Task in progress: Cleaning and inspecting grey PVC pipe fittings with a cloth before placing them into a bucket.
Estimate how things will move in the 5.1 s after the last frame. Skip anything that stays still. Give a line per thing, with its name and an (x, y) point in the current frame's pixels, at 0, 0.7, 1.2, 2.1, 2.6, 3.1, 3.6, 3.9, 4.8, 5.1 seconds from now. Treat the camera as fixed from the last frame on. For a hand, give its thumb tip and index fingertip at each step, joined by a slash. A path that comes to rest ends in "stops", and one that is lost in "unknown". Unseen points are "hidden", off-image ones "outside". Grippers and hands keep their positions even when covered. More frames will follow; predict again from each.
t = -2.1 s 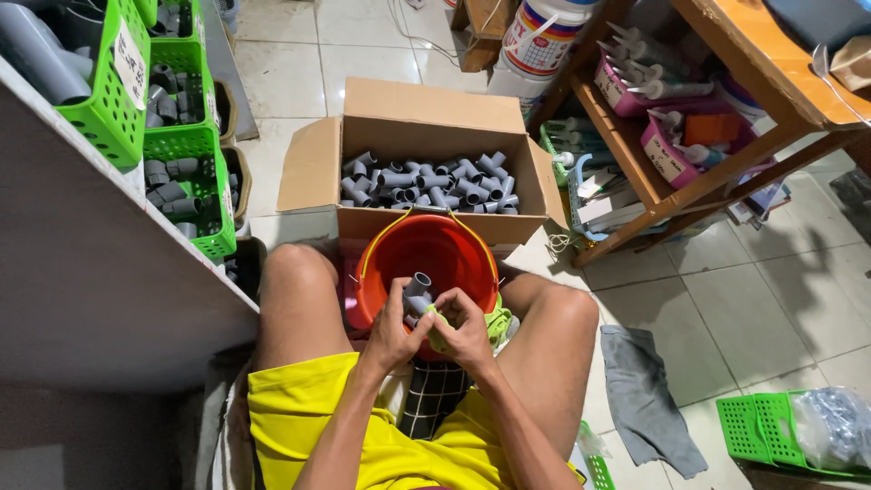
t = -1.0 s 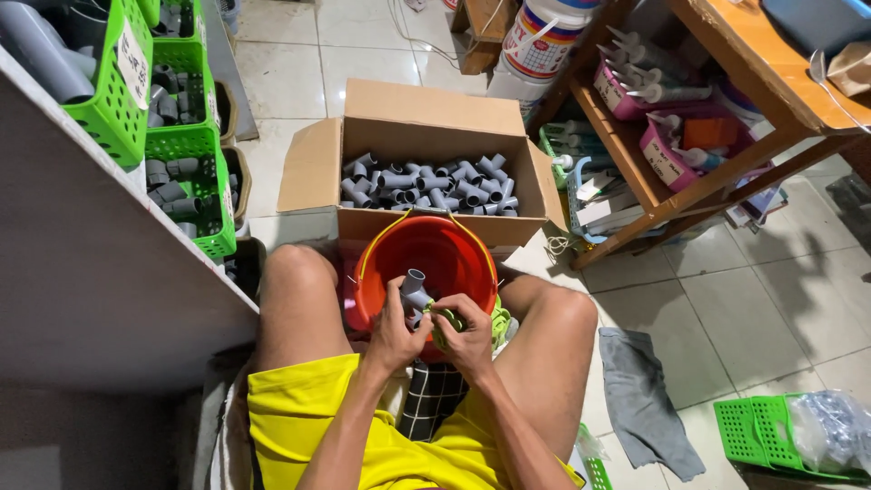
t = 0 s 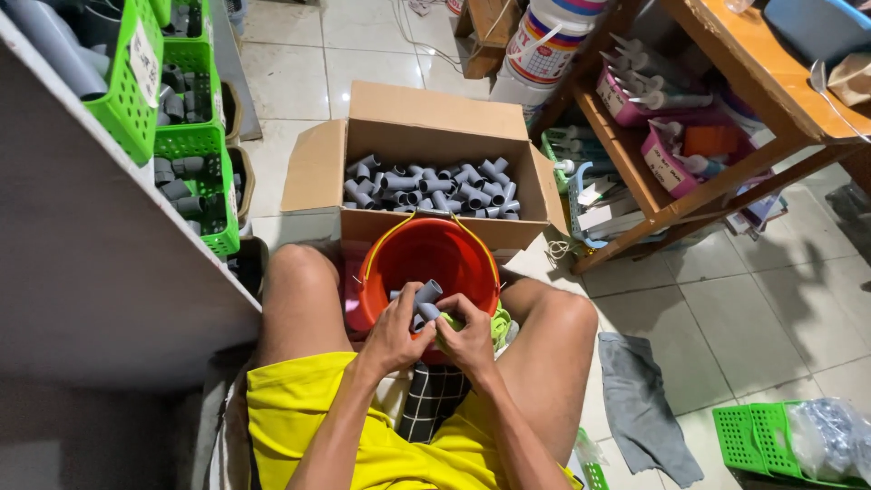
grey PVC tee fitting: (427, 301) (419, 289) (424, 291) (432, 293) (420, 273) (437, 294) (423, 283) (434, 293) stops
lime green cloth: (490, 325) (495, 327) (496, 323) (464, 308) (463, 278) (464, 296) (483, 320) (484, 324) (488, 326) (473, 307)
left hand: (434, 328)/(428, 291) (420, 302)/(410, 282) (423, 304)/(419, 281) (435, 315)/(431, 264) (424, 284)/(411, 263) (441, 309)/(423, 263) (436, 301)/(423, 267) (445, 311)/(434, 273) (440, 307)/(430, 268) (438, 313)/(438, 272)
right hand: (435, 317)/(435, 305) (433, 309)/(431, 295) (442, 302)/(437, 291) (458, 303)/(449, 287) (466, 292)/(459, 267) (458, 306)/(458, 275) (443, 314)/(437, 282) (438, 318)/(448, 270) (442, 322)/(457, 275) (450, 311)/(454, 275)

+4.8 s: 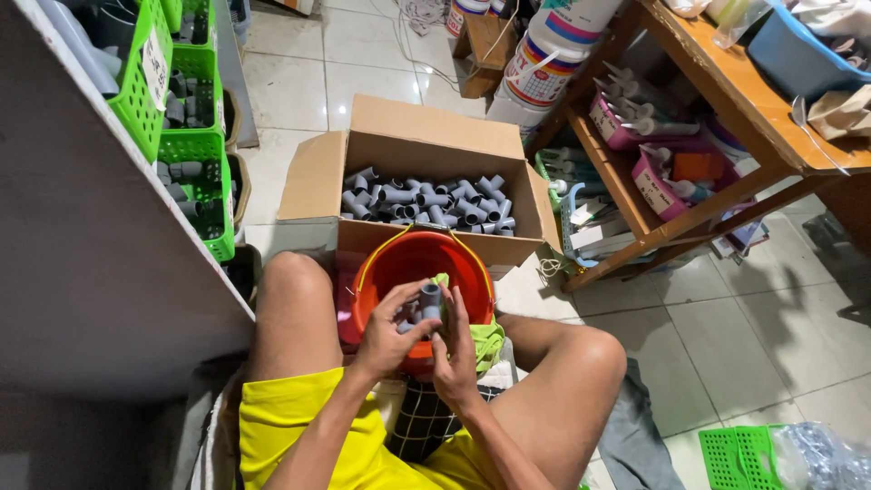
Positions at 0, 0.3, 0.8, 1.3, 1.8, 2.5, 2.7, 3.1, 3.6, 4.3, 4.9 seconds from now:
grey PVC tee fitting: (429, 304) (428, 308) (429, 307) (432, 313) (420, 316) (419, 298) (425, 307) (411, 305) (403, 295) (433, 316) (420, 306)
lime green cloth: (483, 340) (469, 321) (480, 340) (479, 342) (476, 338) (478, 342) (479, 343) (476, 346) (472, 345) (483, 343) (481, 344)
left hand: (436, 319)/(427, 280) (433, 326)/(433, 285) (435, 324)/(431, 283) (441, 331)/(437, 290) (433, 325)/(431, 306) (426, 315)/(421, 277) (427, 327)/(429, 283) (419, 312)/(423, 279) (412, 299)/(410, 277) (433, 321)/(421, 303) (420, 308)/(410, 288)
right hand: (437, 335)/(454, 288) (445, 324)/(451, 288) (434, 328)/(445, 288) (424, 338)/(430, 295) (423, 349)/(422, 297) (409, 352)/(440, 288) (411, 348)/(423, 299) (399, 356)/(431, 288) (390, 364)/(420, 301) (419, 338)/(461, 274) (417, 344)/(446, 279)

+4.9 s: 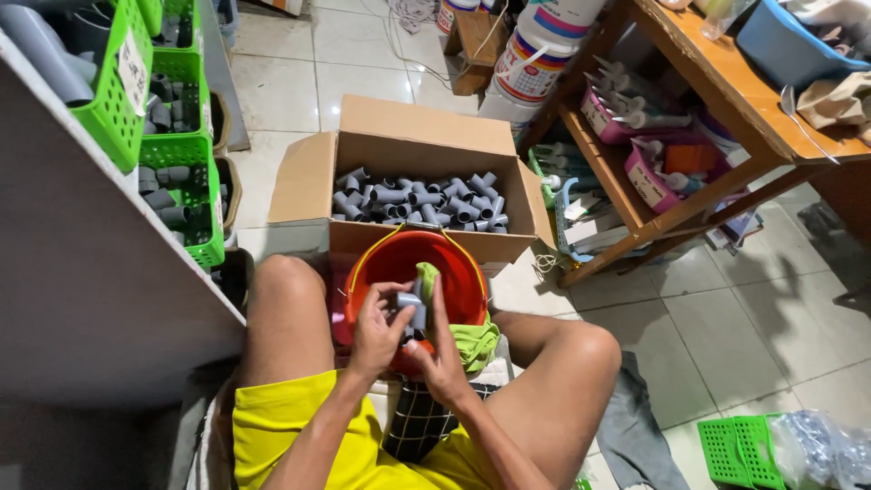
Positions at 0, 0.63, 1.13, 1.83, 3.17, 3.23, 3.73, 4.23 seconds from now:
grey PVC tee fitting: (411, 305) (403, 302) (406, 293) (410, 290) (419, 298) (419, 299) (428, 318) (421, 325)
left hand: (411, 307)/(401, 287) (413, 315)/(402, 280) (412, 312)/(401, 286) (412, 309)/(409, 284) (415, 310)/(415, 292) (415, 310)/(418, 292) (425, 317)/(429, 306) (430, 323)/(428, 316)
right hand: (406, 344)/(435, 278) (396, 362)/(421, 294) (398, 354)/(424, 288) (395, 344)/(429, 282) (423, 324)/(416, 313) (424, 321)/(418, 317) (422, 340)/(420, 323) (407, 337)/(413, 330)

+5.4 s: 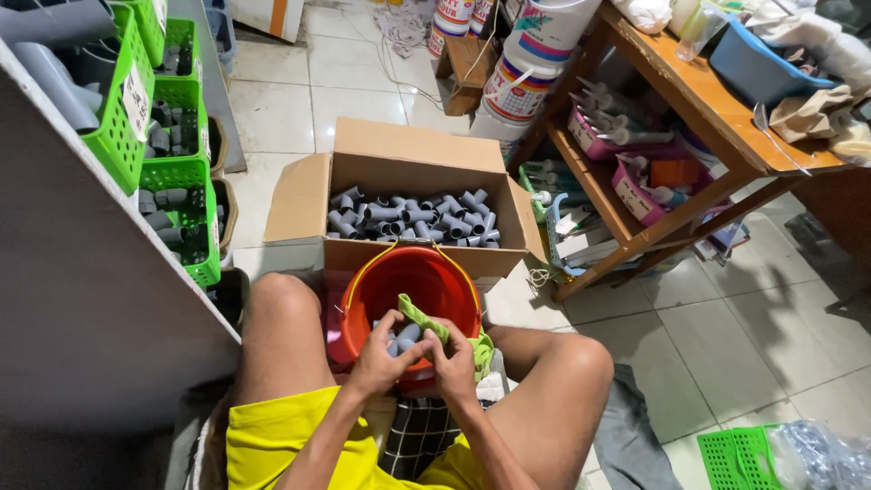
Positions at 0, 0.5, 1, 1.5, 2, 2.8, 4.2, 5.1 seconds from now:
grey PVC tee fitting: (406, 338) (399, 349) (408, 349) (417, 323) (412, 311) (413, 323) (423, 327) (427, 331)
lime green cloth: (456, 339) (470, 354) (476, 353) (477, 349) (453, 335) (444, 334) (481, 346) (489, 351)
left hand: (429, 343)/(412, 328) (421, 350)/(417, 341) (434, 355)/(416, 327) (411, 325)/(409, 327) (404, 329)/(405, 306) (428, 346)/(409, 323) (431, 341)/(425, 314) (434, 350)/(424, 317)
right hand: (427, 331)/(421, 323) (408, 365)/(400, 362) (415, 348)/(412, 355) (427, 337)/(420, 331) (449, 329)/(440, 321) (436, 337)/(429, 325) (436, 329)/(435, 316) (441, 331)/(439, 318)

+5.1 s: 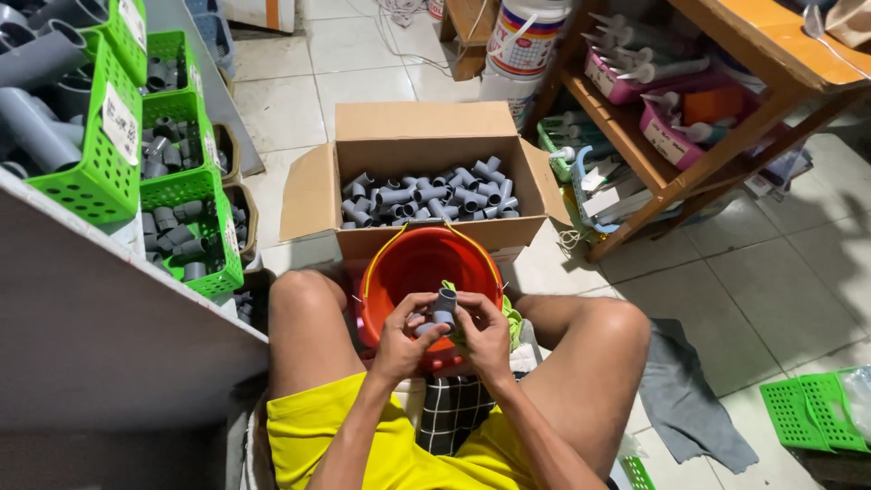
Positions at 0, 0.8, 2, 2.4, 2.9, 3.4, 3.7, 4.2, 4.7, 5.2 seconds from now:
grey PVC tee fitting: (442, 310) (437, 307) (434, 302) (419, 305) (414, 316) (410, 310) (437, 305) (439, 310) (418, 309) (448, 312)
left hand: (451, 328)/(439, 296) (451, 325)/(436, 294) (439, 320)/(433, 295) (428, 310)/(405, 284) (418, 304)/(421, 296) (421, 310)/(413, 288) (441, 326)/(438, 286) (451, 332)/(440, 292) (444, 320)/(423, 296) (444, 323)/(451, 302)
right hand: (456, 309)/(453, 296) (452, 311)/(449, 296) (447, 314)/(447, 298) (439, 321)/(433, 307) (436, 320)/(432, 298) (442, 323)/(433, 308) (456, 311)/(450, 299) (457, 305)/(457, 281) (448, 310)/(446, 292) (458, 306)/(455, 291)

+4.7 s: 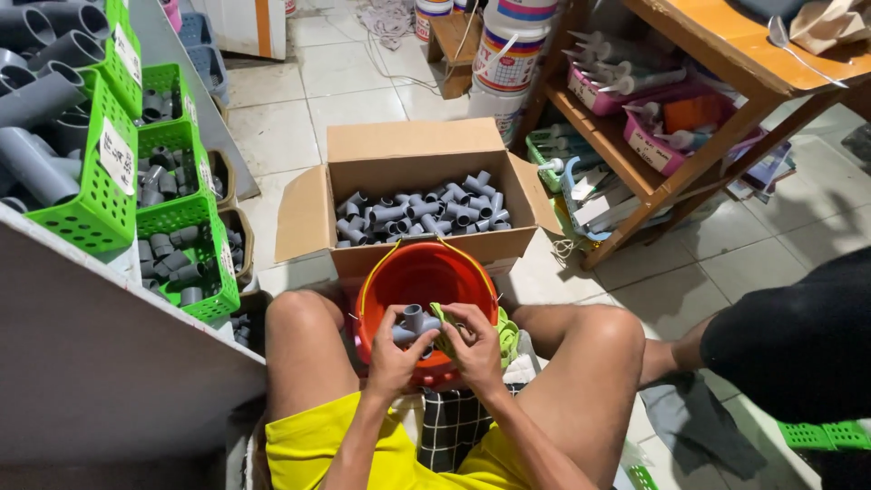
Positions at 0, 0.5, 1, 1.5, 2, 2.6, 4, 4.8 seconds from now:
grey PVC tee fitting: (414, 324) (443, 325) (432, 322) (428, 329) (435, 333) (422, 325) (417, 308) (429, 326)
left hand: (440, 334)/(419, 311) (439, 337)/(446, 315) (431, 329)/(428, 307) (438, 339)/(436, 304) (444, 344)/(444, 317) (440, 338)/(430, 304) (420, 327)/(411, 303) (433, 335)/(434, 313)

